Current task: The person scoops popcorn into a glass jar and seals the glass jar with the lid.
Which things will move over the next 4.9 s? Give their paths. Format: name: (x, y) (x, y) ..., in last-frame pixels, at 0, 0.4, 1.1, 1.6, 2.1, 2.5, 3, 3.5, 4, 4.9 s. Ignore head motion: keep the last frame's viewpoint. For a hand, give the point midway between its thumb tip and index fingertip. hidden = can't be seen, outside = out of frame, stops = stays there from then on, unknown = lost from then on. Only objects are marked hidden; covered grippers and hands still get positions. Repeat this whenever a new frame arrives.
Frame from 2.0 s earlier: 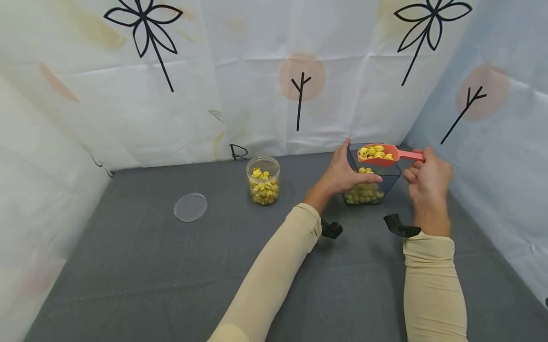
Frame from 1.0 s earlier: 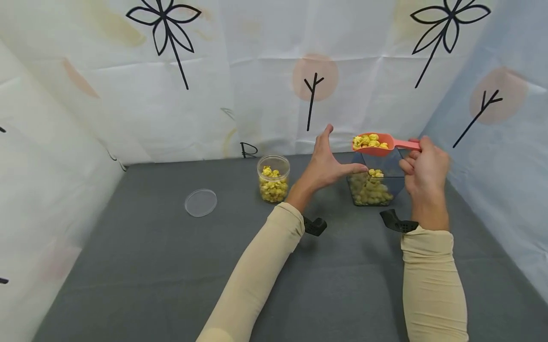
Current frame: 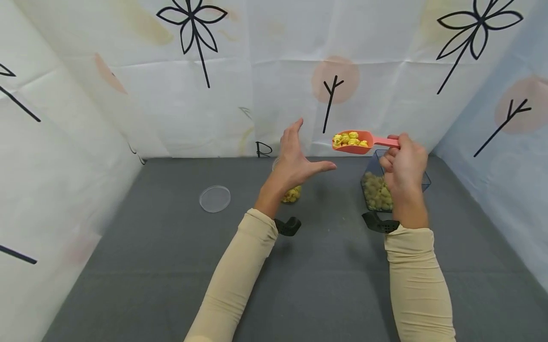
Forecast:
pink plastic scoop: (363, 142) (348, 144) (331, 151) (323, 154) (320, 156) (318, 156) (316, 154) (315, 153) (335, 145) (408, 145)
scoopful of yellow popcorn: (349, 141) (335, 143) (319, 151) (312, 155) (308, 158) (303, 161) hidden hidden hidden hidden
left hand: (318, 139) (304, 146) (298, 155) (295, 158) (296, 160) stops
right hand: (397, 133) (380, 135) (362, 140) (352, 143) (347, 144) (345, 143) (339, 143) (341, 142) (368, 135) (444, 140)

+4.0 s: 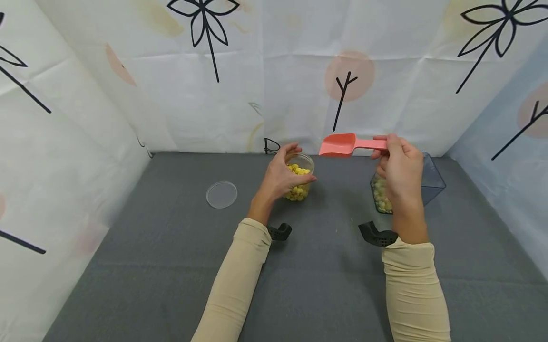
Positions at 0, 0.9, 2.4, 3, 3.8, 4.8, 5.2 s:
pink plastic scoop: (348, 144) (425, 146) (409, 177) (413, 184) stops
left hand: (306, 160) (307, 162) (306, 162) (306, 160) (276, 145) (216, 168) (213, 178)
right hand: (383, 135) (464, 142) (437, 161) (433, 150) (342, 153) (295, 176) (292, 180)

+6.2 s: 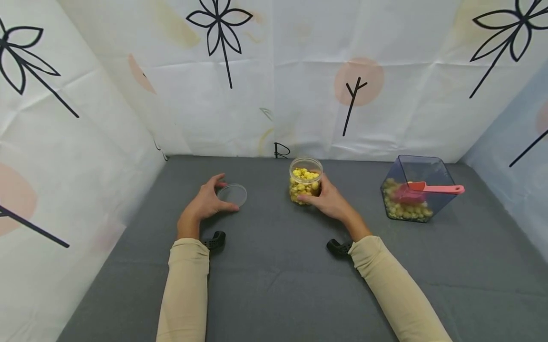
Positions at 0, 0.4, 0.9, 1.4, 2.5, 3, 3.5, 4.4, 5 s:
round translucent jar lid: (232, 197) (230, 189) (239, 175) (261, 173) (274, 174) (276, 168) (285, 153) (309, 166) (309, 169)
left hand: (228, 190) (225, 183) (232, 170) (254, 168) (267, 165) (271, 158) (294, 150) (317, 160) (319, 163)

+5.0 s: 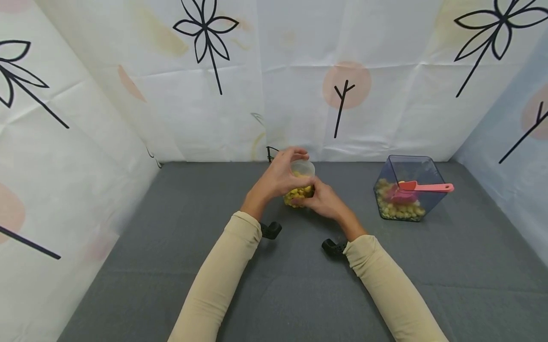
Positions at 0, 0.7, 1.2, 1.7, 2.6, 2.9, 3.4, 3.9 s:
left hand: (310, 166) (313, 166) (311, 164) (311, 163) (292, 160) (286, 170) (297, 178) (296, 178)
right hand: (295, 192) (295, 193) (296, 192) (296, 192) (296, 189) (312, 172) (291, 162) (282, 169)

